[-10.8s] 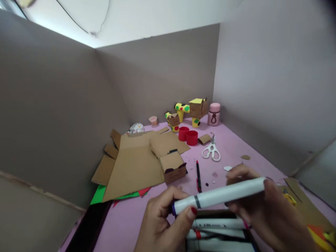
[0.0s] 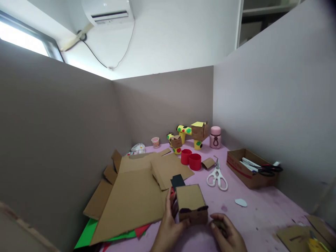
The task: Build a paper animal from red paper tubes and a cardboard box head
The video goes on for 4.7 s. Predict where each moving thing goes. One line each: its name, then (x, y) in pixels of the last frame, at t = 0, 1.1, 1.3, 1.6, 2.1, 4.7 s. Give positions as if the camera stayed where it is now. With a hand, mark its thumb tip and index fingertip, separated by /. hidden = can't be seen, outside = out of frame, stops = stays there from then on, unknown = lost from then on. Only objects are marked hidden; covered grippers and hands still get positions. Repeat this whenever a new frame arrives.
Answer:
cardboard box head with drawn face: (192, 204) (193, 205) (195, 210) (198, 216) (205, 211) (208, 210)
black paper sheet: (177, 181) (177, 181) (177, 181) (177, 181) (176, 202) outside
left hand: (189, 218)/(170, 187) (189, 222)/(175, 189) (186, 223)/(173, 189) (189, 231)/(176, 191) (184, 224)/(180, 196) (76, 231)/(82, 221)
right hand: (212, 220)/(212, 217) (208, 232)/(208, 209) (207, 229)/(210, 204) (211, 223)/(213, 201) (214, 219)/(221, 197) (209, 220)/(220, 200)

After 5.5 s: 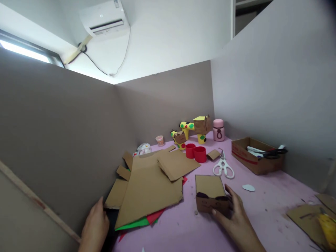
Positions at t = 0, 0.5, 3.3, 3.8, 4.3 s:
left hand: (102, 207)/(101, 198) (205, 215)/(194, 192) unknown
right hand: (216, 205)/(226, 185) (219, 202)/(225, 174) unknown

